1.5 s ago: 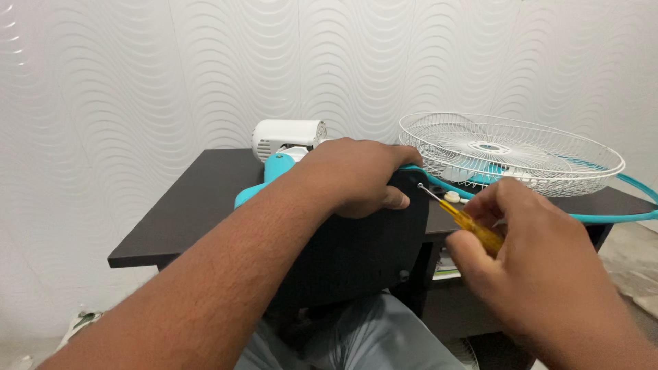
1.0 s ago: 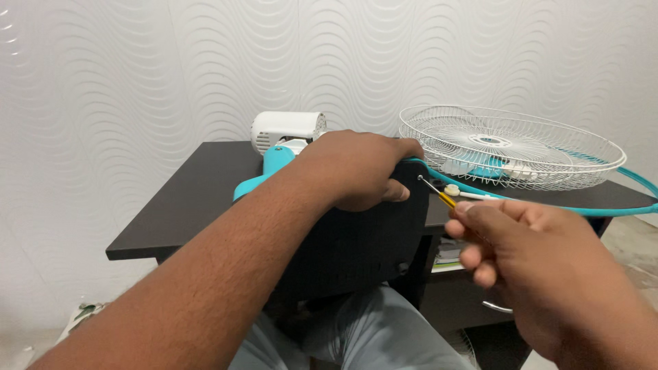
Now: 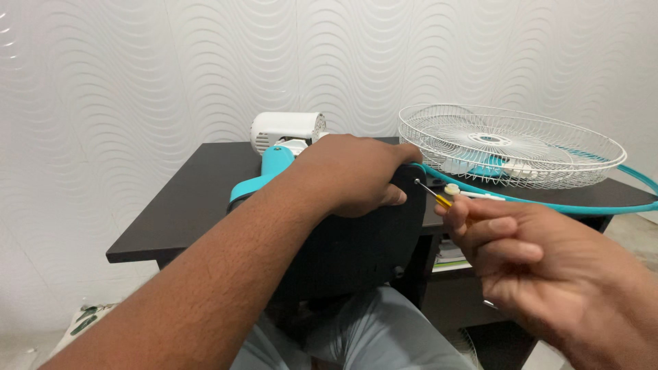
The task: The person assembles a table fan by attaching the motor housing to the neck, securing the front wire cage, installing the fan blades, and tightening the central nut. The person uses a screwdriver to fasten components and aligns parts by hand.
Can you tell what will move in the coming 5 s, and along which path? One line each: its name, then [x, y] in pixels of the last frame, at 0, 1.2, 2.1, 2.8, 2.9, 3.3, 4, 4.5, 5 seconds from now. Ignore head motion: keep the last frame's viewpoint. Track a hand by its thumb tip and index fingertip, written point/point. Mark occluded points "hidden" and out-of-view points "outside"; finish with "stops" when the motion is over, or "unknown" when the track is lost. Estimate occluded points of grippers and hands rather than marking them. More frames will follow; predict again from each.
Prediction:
teal fan stand with white motor: [304, 206] [303, 208] [234, 177] [191, 167] [182, 161] [188, 151] [193, 157] [216, 146] [253, 137]
yellow screwdriver: [447, 203] [438, 208] [464, 212] [359, 179] [354, 177] [338, 174] [316, 171] [354, 171] [379, 178]
left hand: [401, 203]/[415, 157] [400, 211]/[410, 164] [271, 105]/[258, 104] [116, 38]/[98, 53] [120, 44]/[97, 57] [28, 32]/[64, 77] [118, 158]/[55, 120] [163, 122]/[103, 66] [211, 146]/[150, 105]
right hand: [460, 212]/[447, 226] [437, 206]/[440, 200] [446, 226]/[443, 249] [339, 182]/[350, 171] [333, 180]/[346, 172] [311, 177]/[337, 176] [308, 178]/[324, 192] [342, 173]/[352, 191] [365, 176]/[377, 197]

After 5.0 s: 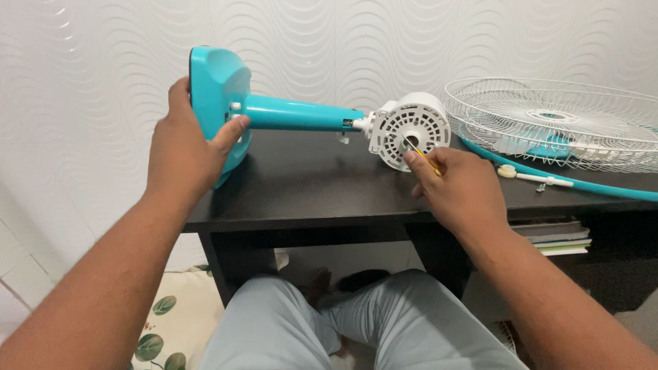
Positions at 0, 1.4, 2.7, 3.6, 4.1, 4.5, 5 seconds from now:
yellow screwdriver: [424, 157] hidden [338, 163] [326, 164] stops
short metal bolt: [541, 187] [541, 187] [541, 187] [541, 187] [541, 187] [566, 204] [598, 226]
dark drawer with metal handle: [586, 283] [576, 330] [581, 335] stops
left hand: [246, 124]/[187, 83] [244, 178]/[203, 161] [355, 165]/[341, 178] [320, 169]/[320, 173] stops
right hand: [408, 155]/[420, 179] [610, 350]/[605, 327] [565, 264]/[567, 259] [557, 301]/[571, 297] [553, 193]/[550, 179] [542, 192]/[540, 184] [603, 222]/[595, 222]

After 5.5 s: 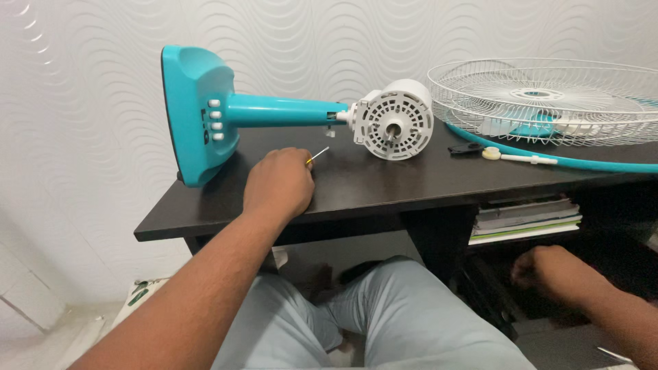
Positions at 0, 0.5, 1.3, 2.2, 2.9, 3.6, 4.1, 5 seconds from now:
white plastic rod: [528, 159] [528, 159] [528, 159] [521, 163] [551, 278] [535, 316] [546, 313] [546, 313]
right hand: [523, 283]/[518, 278] [523, 276]/[520, 281] [521, 285]/[520, 283] [538, 173]/[549, 163] [571, 286]/[572, 281] [549, 313]/[541, 316] [538, 302]/[536, 295] [488, 155]/[499, 144]

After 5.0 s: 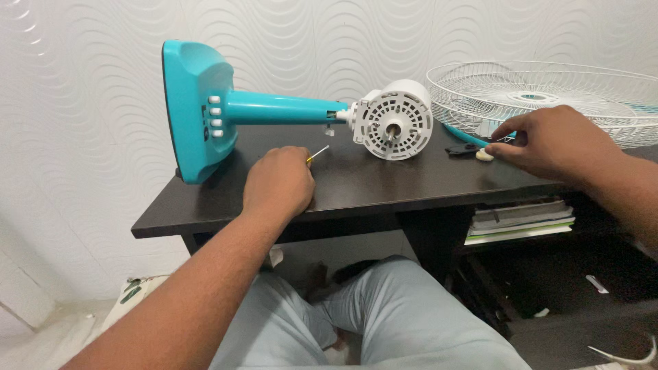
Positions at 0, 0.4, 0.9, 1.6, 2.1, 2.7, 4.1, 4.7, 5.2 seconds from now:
cream plastic gear: [484, 154] [486, 158] [567, 268] [532, 297] stops
right hand: [491, 156]/[502, 144] [486, 163]/[502, 158] [576, 275]/[587, 271] [543, 294]/[542, 288] [555, 198]/[559, 202] [482, 164]/[472, 155] [583, 271]/[590, 274] [582, 285]/[615, 285] [586, 279]/[654, 312]

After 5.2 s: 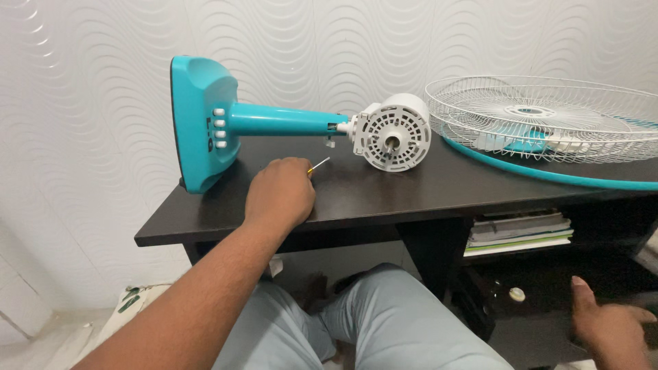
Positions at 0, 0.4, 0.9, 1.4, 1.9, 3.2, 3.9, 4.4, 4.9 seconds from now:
teal fan stand with white motor: [275, 120] [275, 120] [275, 120] [275, 120] [263, 116] [229, 138] [261, 110] [260, 113] [261, 107]
yellow screwdriver: [311, 170] [307, 169] [311, 169] [307, 167] [311, 147] [255, 110] [290, 81] [304, 91] [305, 74]
dark drawer with metal handle: [560, 308] [555, 287] [544, 278] [433, 203] stops
left hand: [302, 178]/[305, 180] [302, 176]/[305, 177] [302, 178]/[305, 181] [297, 184]/[305, 175] [294, 158]/[305, 150] [263, 116]/[241, 125] [300, 86]/[285, 96] [298, 140]/[296, 109] [316, 90]/[307, 94]
right hand: [582, 286]/[649, 319] [511, 282]/[570, 284] [476, 301]/[527, 272] [487, 209]/[491, 203] [365, 171]/[388, 102] [307, 66]/[322, 72] [356, 51]/[365, 54] [364, 57]/[360, 53] [366, 55]/[356, 63]

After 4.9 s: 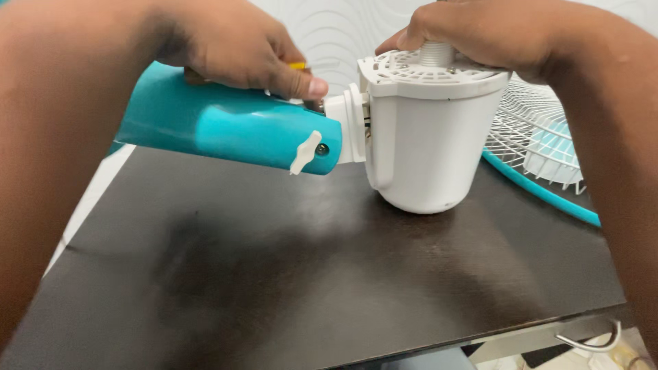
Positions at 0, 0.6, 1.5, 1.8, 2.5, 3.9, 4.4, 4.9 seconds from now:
teal fan stand with white motor: [221, 123] [209, 111] [225, 94] [220, 99] [233, 102] [215, 126] stops
yellow screwdriver: [298, 67] [215, 202] [274, 157] [277, 169] [292, 180] [509, 250] stops
left hand: [323, 98]/[302, 101] [175, 117]/[238, 158] [198, 89]/[242, 105] [234, 91]/[258, 101] [249, 109]/[283, 102] [227, 109]/[227, 101] [236, 107]/[228, 101] [236, 103]/[222, 102]
right hand: [413, 41]/[386, 54] [408, 34]/[393, 52] [399, 47]/[413, 59] [391, 41]/[407, 50] [289, 190]/[312, 183] [537, 221]/[555, 231] [630, 192]/[657, 187] unknown

